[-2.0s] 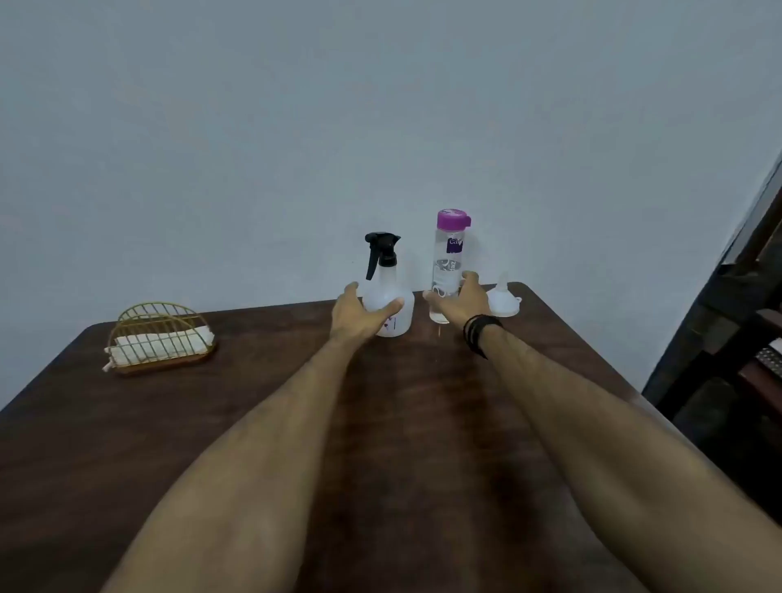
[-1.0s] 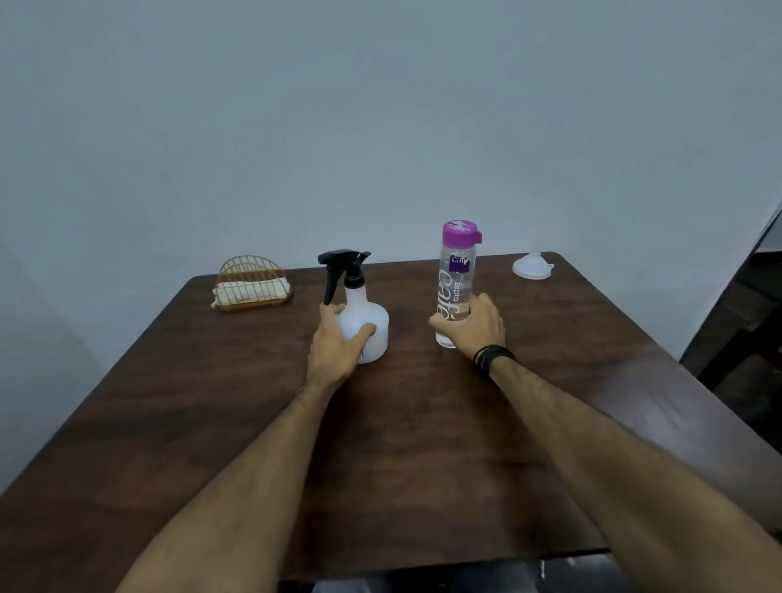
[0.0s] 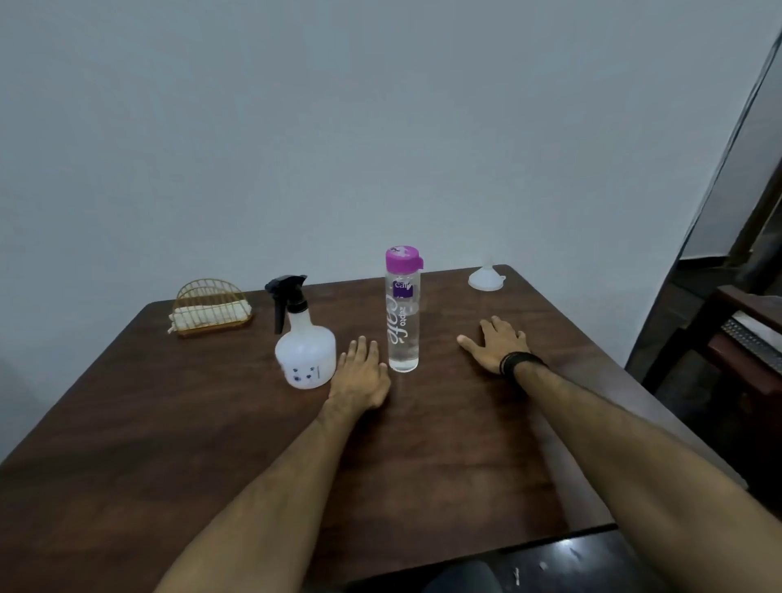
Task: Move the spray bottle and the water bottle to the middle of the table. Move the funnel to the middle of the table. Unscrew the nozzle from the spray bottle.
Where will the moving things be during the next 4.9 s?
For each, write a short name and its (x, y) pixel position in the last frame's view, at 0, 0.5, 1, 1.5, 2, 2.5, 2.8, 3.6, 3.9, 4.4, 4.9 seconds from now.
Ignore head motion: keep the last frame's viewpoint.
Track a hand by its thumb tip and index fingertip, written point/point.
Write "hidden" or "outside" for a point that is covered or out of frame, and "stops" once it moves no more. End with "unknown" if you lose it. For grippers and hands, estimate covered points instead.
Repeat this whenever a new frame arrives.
black trigger nozzle with tube: (287, 292) (287, 292) (287, 292) (287, 292) (287, 292) (287, 292) (284, 292) (300, 294) (303, 290) (258, 209) (188, 278)
white plastic funnel: (486, 279) (484, 274) (468, 291) (457, 337) (465, 350) stops
left hand: (383, 360)/(371, 337) (382, 347)/(376, 326) (383, 350)/(377, 328) (381, 358)/(372, 340) (364, 378)/(360, 366) (303, 321)/(253, 307) (297, 308)/(300, 303) (305, 312)/(304, 295) (317, 314)/(298, 302) (265, 238)/(257, 236) (191, 292)/(184, 299)
right hand: (460, 336)/(485, 321) (467, 275)/(504, 269) (461, 295)/(475, 284) (445, 346)/(465, 328) (463, 341)/(481, 325) (314, 375)/(334, 340) (277, 365)/(307, 317) (282, 368)/(313, 326) (283, 367)/(312, 327) (279, 368)/(307, 322) (283, 372)/(308, 330)

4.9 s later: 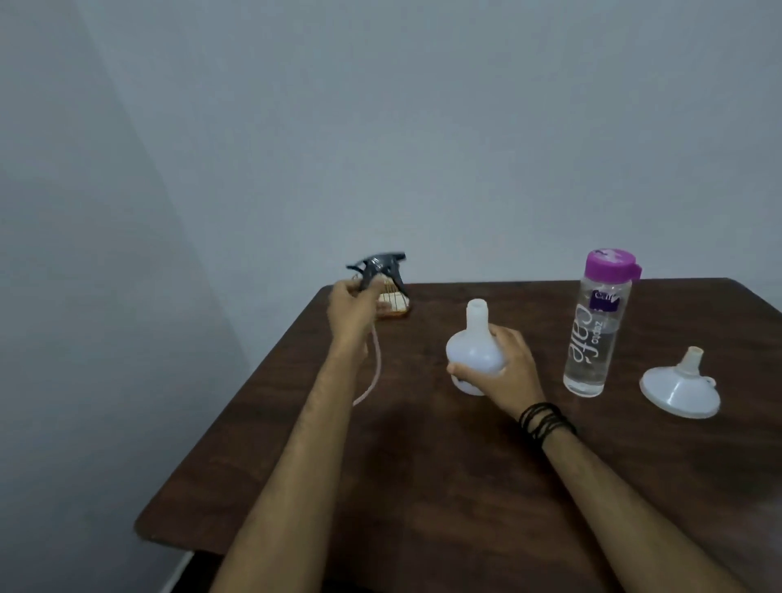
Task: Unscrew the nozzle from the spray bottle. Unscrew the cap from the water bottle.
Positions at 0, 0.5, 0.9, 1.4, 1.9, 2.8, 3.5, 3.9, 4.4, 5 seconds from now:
black trigger nozzle with tube: (380, 267) (425, 365) stops
purple bottle cap: (611, 265) (611, 265) (611, 265) (613, 261) (613, 262) (602, 266) (605, 265) (607, 262) (461, 322) (447, 402)
left hand: (376, 279)/(368, 285) (421, 361)/(416, 378) (458, 282)/(444, 282) (637, 267)/(615, 227) (637, 266)/(585, 232) (651, 274)/(591, 234) (645, 278)/(599, 242) (655, 269)/(599, 252) (498, 312)/(453, 310) (483, 406)/(441, 389)
right hand: (450, 368)/(476, 329) (453, 367)/(485, 323) (551, 324)/(588, 312) (583, 334)/(606, 311) (586, 332)/(599, 313) (565, 343)/(599, 326) (565, 343)/(603, 327) (562, 344)/(601, 326) (561, 348)/(594, 323) (691, 340)/(678, 338)

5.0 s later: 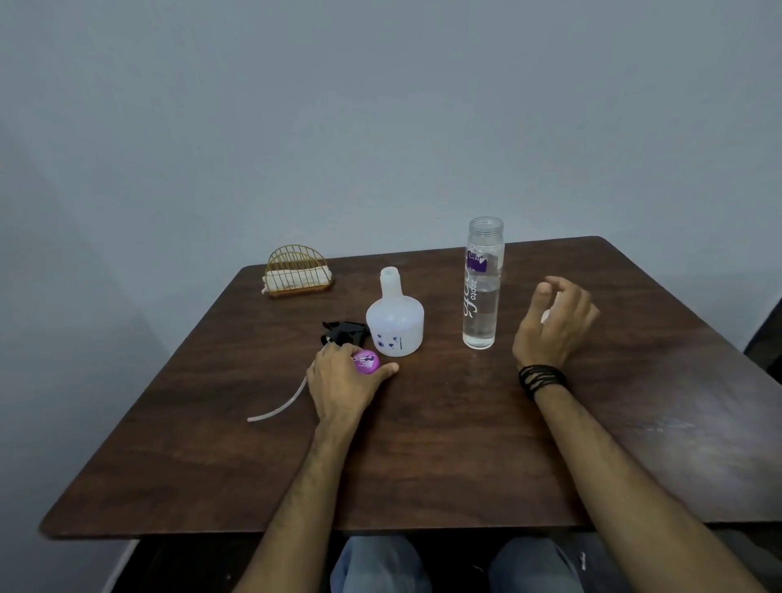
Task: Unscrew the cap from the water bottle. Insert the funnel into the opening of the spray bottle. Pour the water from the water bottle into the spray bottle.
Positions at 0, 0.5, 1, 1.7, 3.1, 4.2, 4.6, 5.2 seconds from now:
white plastic spray bottle: (395, 320) (395, 320) (401, 319) (410, 323) stops
clear water bottle: (483, 285) (483, 285) (483, 285) (483, 285) (483, 285) (483, 285) (483, 285) (490, 271)
white plastic funnel: (546, 315) (552, 317) (553, 335) (448, 323) (407, 257) (407, 259) (411, 259) (419, 259)
left hand: (398, 361)/(361, 352) (406, 356)/(358, 325) (421, 293)/(396, 294) (426, 316)/(407, 311) (424, 309)/(411, 302) (389, 271)/(382, 251) (405, 261)/(393, 230) (434, 268)/(388, 242)
right hand: (552, 285)/(547, 285) (530, 311)/(572, 292) (556, 308)/(558, 315) (454, 337)/(473, 339) (393, 282)/(408, 267) (397, 280)/(414, 236) (476, 245)/(516, 220) (459, 270)/(483, 244)

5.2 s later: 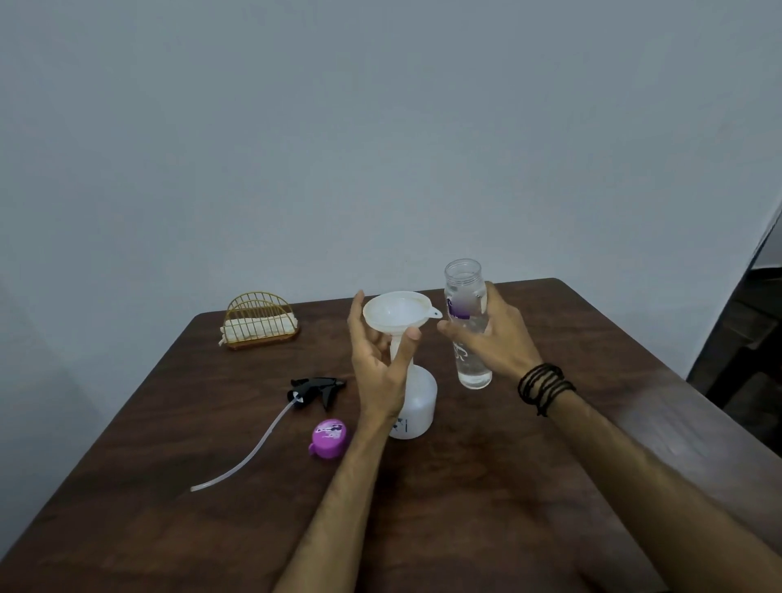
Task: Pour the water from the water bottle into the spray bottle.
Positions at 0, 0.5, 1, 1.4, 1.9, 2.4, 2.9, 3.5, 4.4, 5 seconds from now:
clear water bottle: (469, 324) (466, 288) (474, 286) (481, 281) (484, 275) (488, 267) (489, 262) (489, 258) (491, 252) (492, 249)
left hand: (416, 326)/(364, 296) (413, 332)/(400, 325) (408, 337)/(399, 323) (406, 337)/(399, 327) (408, 337)/(402, 329) stops
right hand: (438, 324)/(460, 297) (455, 311)/(459, 273) (460, 303)/(450, 265) (466, 292)/(447, 261) (472, 287)/(448, 260) (483, 280)/(452, 253) (485, 278)/(454, 250) (480, 273)/(453, 246) (479, 270)/(454, 240) (483, 269)/(454, 239)

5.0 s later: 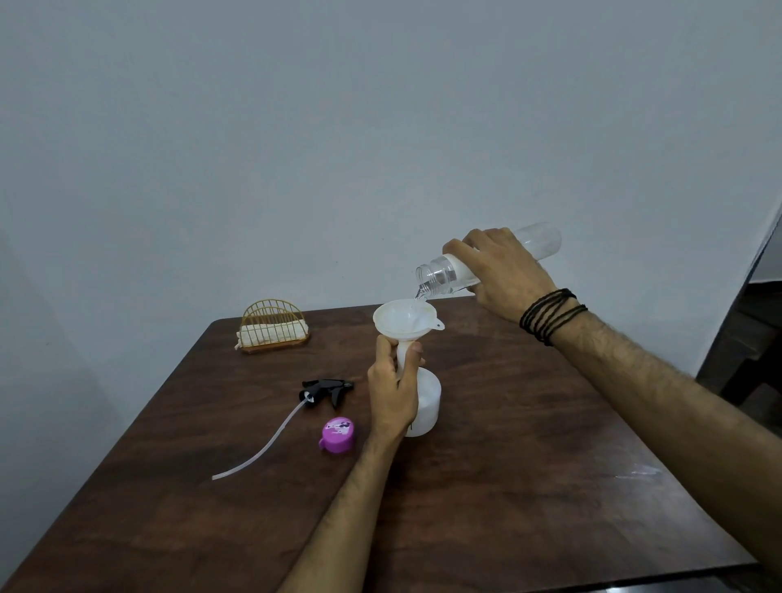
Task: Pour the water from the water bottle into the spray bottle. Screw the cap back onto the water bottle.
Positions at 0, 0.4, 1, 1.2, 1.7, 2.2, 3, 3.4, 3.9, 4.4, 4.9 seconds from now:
white plastic spray bottle: (415, 397) (416, 397) (415, 397) (415, 397) (415, 396) (415, 396) (427, 383) (421, 377) stops
clear water bottle: (489, 260) (488, 258) (484, 252) (482, 247) (472, 235) (474, 237) (493, 348) (457, 382) (412, 389) (377, 394) (376, 395)
purple bottle cap: (338, 435) (338, 435) (338, 435) (338, 435) (338, 435) (338, 435) (338, 435) (338, 435) (344, 415) (346, 334) (344, 342)
left hand: (413, 342)/(408, 337) (412, 340)/(408, 333) (412, 340)/(408, 334) (412, 341)/(407, 337) (411, 341)/(407, 339) (413, 341)/(409, 337) (426, 330)/(419, 330) (382, 413)/(358, 382) (350, 421)/(341, 396) (355, 333)/(361, 326) (356, 360)/(360, 340)
right hand: (481, 278)/(455, 252) (484, 275)/(452, 251) (479, 268)/(449, 248) (480, 261)/(448, 248) (473, 251)/(435, 245) (469, 256)/(434, 249) (464, 341)/(483, 309) (429, 383)/(446, 340) (383, 391)/(406, 352) (346, 397)/(363, 354) (340, 397)/(355, 356)

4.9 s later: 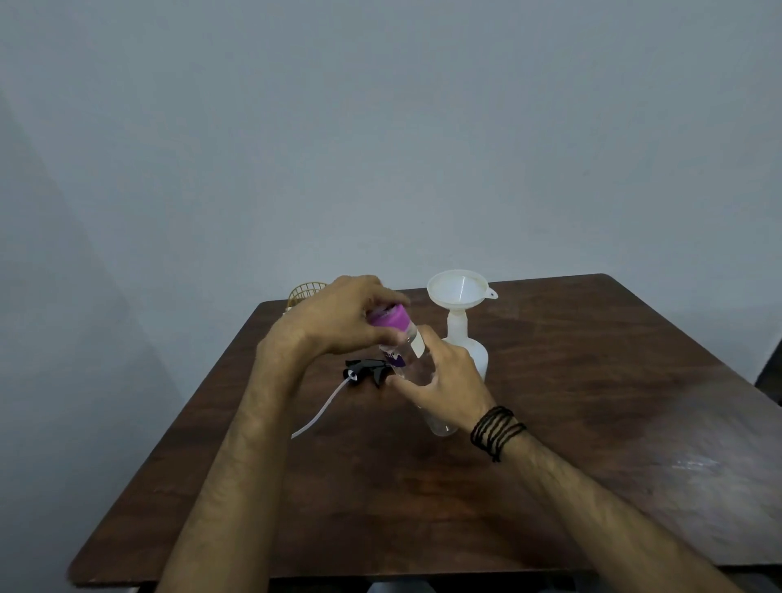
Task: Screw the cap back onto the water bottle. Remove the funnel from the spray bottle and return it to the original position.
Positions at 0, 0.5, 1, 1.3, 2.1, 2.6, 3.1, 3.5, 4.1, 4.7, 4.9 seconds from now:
clear water bottle: (420, 373) (422, 374) (436, 376) (450, 384) (571, 369) (589, 336) (583, 340) (584, 341) (630, 332) (602, 281) (589, 270)
purple bottle cap: (391, 320) (399, 315) (425, 315) (455, 323) (582, 304) (602, 273) (595, 280) (597, 278) (647, 271) (615, 230) (600, 222)
white plastic funnel: (458, 291) (458, 291) (458, 291) (458, 291) (458, 291) (458, 291) (460, 288) (486, 257) (571, 368) (558, 325) (549, 306)
left hand: (402, 338)/(405, 319) (444, 327)/(433, 317) (442, 348)/(412, 272) (499, 349)/(476, 287) (589, 332)/(554, 288) (501, 347)/(487, 349) (471, 306)/(451, 300) (479, 272)/(466, 267) (557, 359)/(551, 352) (561, 315)/(549, 314) (549, 298)/(529, 296)
right hand: (386, 374)/(400, 335) (392, 371)/(410, 336) (408, 370)/(428, 329) (423, 372)/(437, 334) (545, 360)/(563, 325) (555, 331)/(592, 298) (547, 338)/(582, 309) (547, 338)/(583, 309) (597, 332)/(634, 318) (581, 306)/(606, 282) (573, 297)/(590, 280)

